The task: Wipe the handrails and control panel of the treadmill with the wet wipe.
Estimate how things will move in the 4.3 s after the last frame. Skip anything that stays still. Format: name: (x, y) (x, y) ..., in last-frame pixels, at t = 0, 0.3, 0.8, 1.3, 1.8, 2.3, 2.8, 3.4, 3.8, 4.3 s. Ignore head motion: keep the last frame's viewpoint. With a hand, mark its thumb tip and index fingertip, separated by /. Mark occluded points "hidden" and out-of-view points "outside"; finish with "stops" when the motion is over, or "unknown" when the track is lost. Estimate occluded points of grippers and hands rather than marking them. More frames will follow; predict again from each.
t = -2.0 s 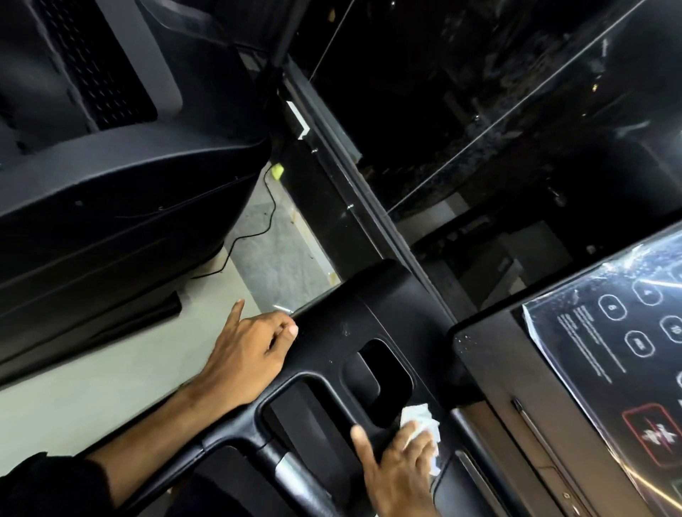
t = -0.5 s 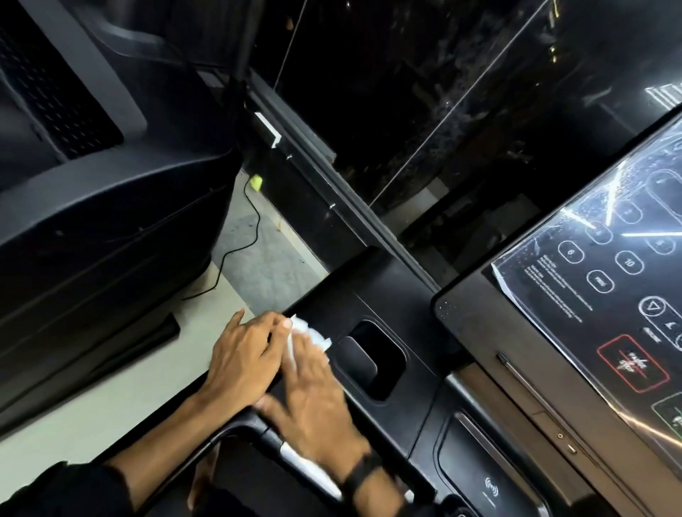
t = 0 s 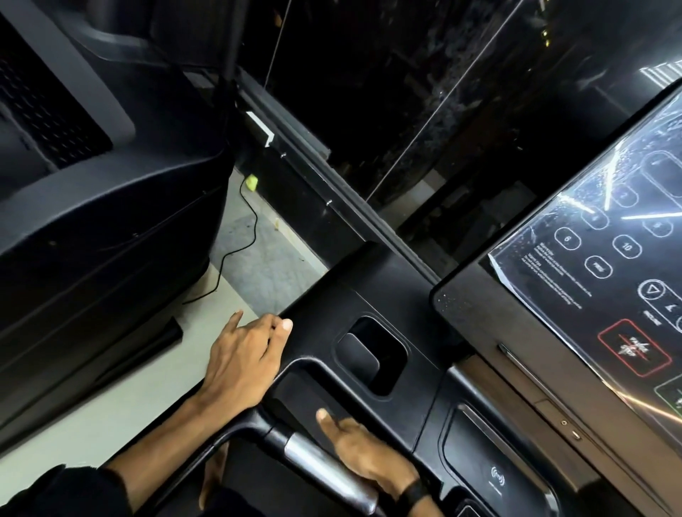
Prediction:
left hand: (281, 318)/(281, 328) (285, 324)/(285, 330) (294, 365)/(290, 352) (289, 491)/(297, 462) outside outside outside outside outside outside
right hand: (318, 408)/(325, 420) (322, 402)/(324, 409) (313, 425)/(321, 417) outside/(279, 454) outside outside outside outside outside outside

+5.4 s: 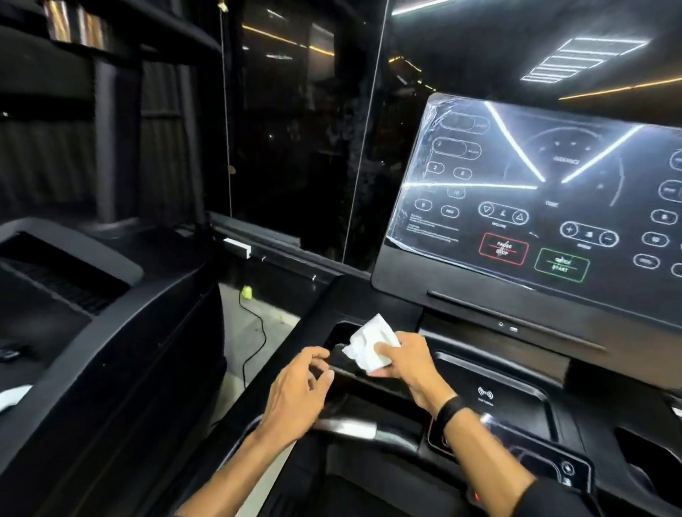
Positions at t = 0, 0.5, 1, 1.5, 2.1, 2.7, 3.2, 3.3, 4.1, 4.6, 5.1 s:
white wet wipe: (370, 343) (338, 326) (346, 336) (354, 345) (341, 335) (329, 325) (333, 334) (335, 334) (345, 332) (351, 345) (312, 336)
left hand: (330, 373)/(330, 357) (298, 331)/(298, 326) (301, 324)/(305, 334) (303, 329)/(304, 341) (301, 324)/(303, 338) (301, 324)/(304, 338) (302, 325)/(303, 339) (301, 325)/(303, 339) (301, 324)/(303, 337) (301, 324)/(303, 337) (274, 328)/(288, 337)
right hand: (380, 353)/(376, 353) (320, 306)/(324, 328) (301, 318)/(311, 358) (352, 354)/(376, 369) (315, 306)/(310, 338) (334, 302)/(315, 321) (310, 331)/(331, 342) (311, 333)/(334, 343) (307, 337)/(335, 368) (307, 344)/(332, 365) (319, 355)/(310, 345)

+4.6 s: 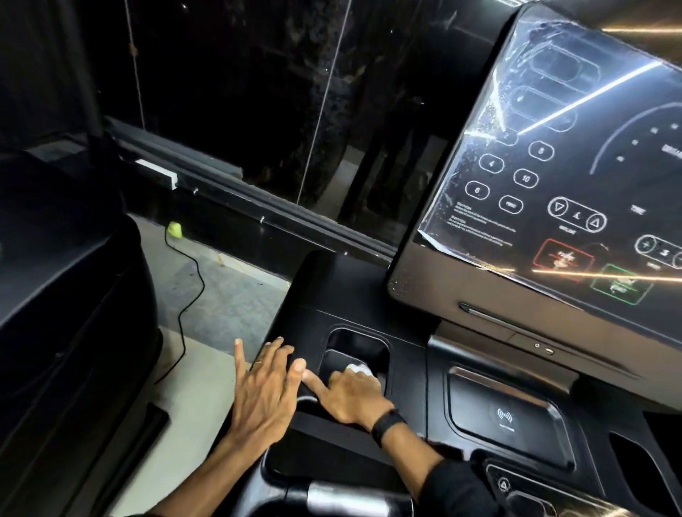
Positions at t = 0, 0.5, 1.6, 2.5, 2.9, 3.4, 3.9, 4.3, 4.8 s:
white wet wipe: (359, 370) (321, 385) (391, 484) (383, 485) outside outside outside outside outside
left hand: (296, 354)/(289, 355) (261, 373)/(275, 370) (256, 416)/(262, 420) (342, 433)/(331, 415) (429, 441)/(422, 431) (479, 456)/(474, 447) (595, 512)/(564, 473) outside/(609, 489) outside
right hand: (301, 374)/(328, 387) (331, 410)/(320, 401) outside/(409, 516) outside/(403, 499) outside/(452, 492) outside outside outside outside

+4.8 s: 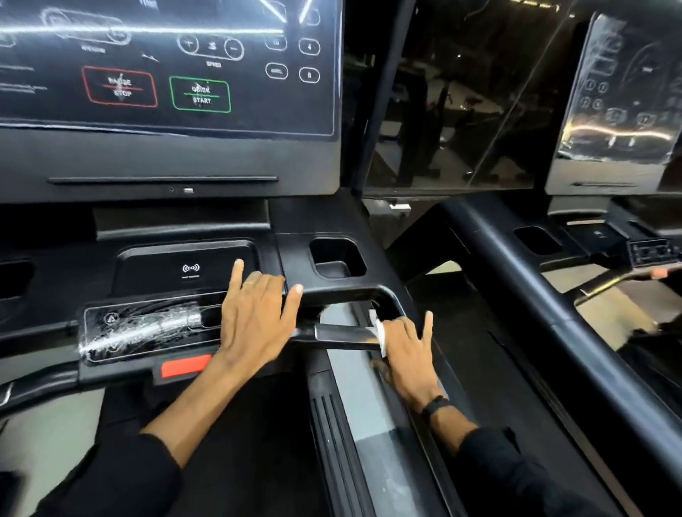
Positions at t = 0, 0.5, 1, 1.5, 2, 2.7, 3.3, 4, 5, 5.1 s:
white wet wipe: (378, 332) (294, 331) (369, 333) (367, 335) (411, 345) hidden hidden hidden (350, 282) (359, 285)
left hand: (295, 287)/(277, 293) (297, 281)/(281, 290) (291, 275)/(277, 302) (289, 289)/(272, 307) (285, 293)/(269, 305) (317, 298)/(298, 305) (349, 283)/(329, 286) (302, 281)/(277, 291) (305, 253)/(284, 268) (304, 255)/(284, 270)
right hand: (384, 355)/(382, 328) (287, 363)/(296, 331) (357, 349)/(360, 328) (361, 360)/(376, 325) (382, 350)/(430, 345) (423, 302)/(407, 324) (412, 280)/(401, 301) (376, 255)/(393, 261) (353, 296)/(349, 268) (367, 294)/(361, 269)

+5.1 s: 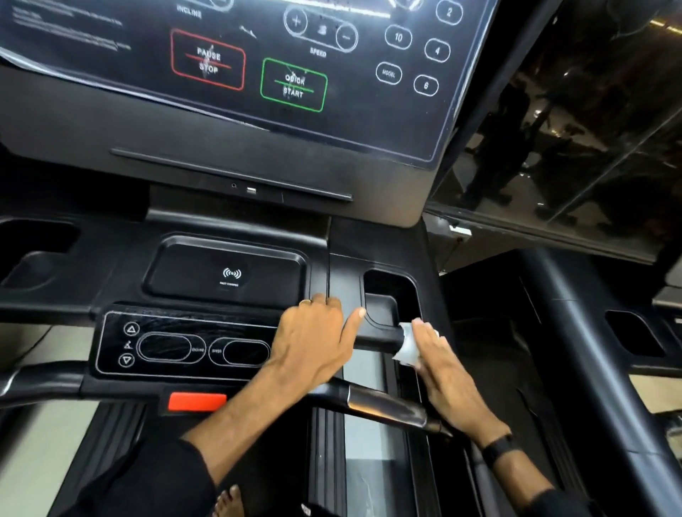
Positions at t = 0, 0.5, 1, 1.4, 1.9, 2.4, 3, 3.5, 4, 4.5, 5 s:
white wet wipe: (410, 343) (403, 340) (310, 318) (351, 299) (322, 272) (321, 271) (350, 243) (371, 239) (437, 315) (449, 299) (421, 219)
left hand: (362, 306)/(332, 309) (362, 301)/(332, 308) (307, 265)/(286, 294) (320, 275)/(290, 292) (303, 258)/(282, 295) (293, 245)/(280, 286) (298, 250)/(283, 287) (335, 282)/(326, 272) (343, 313)/(344, 254) (339, 317)/(334, 271) (340, 316)/(338, 268)
right hand: (418, 358)/(417, 324) (390, 365)/(409, 276) (295, 342)/(307, 249) (333, 318)/(360, 258) (315, 267)/(345, 238) (313, 295)/(324, 275) (335, 268)/(357, 244) (347, 259)/(368, 237) (397, 309)/(427, 321) (443, 320)/(444, 299) (404, 228)/(405, 224)

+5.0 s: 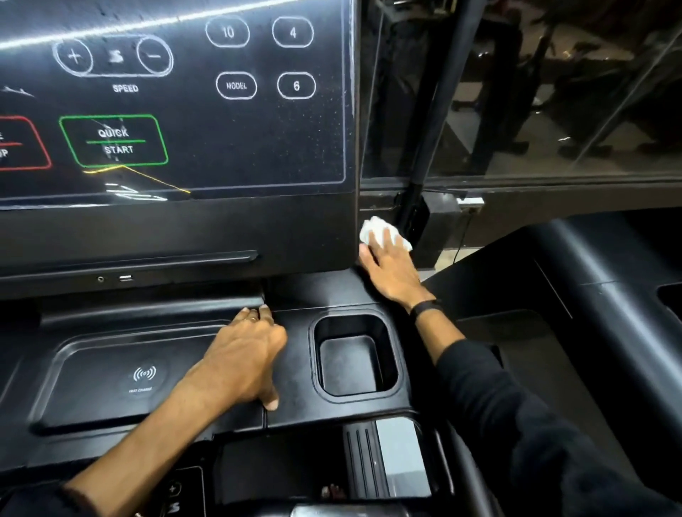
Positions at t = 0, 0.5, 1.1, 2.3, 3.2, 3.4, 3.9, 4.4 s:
white wet wipe: (383, 233) (393, 229) (376, 262) (44, 319) outside (40, 431) (200, 351) (137, 373)
left hand: (280, 403)/(276, 332) (283, 397)/(277, 329) (282, 400)/(280, 317) outside/(15, 449) outside outside outside outside
right hand: (359, 253)/(369, 240) (356, 233)/(389, 225) (332, 285)/(365, 266) (29, 387)/(51, 317) (57, 436)/outside (145, 411)/(22, 454) (228, 395)/(196, 357) (173, 404)/(127, 379)

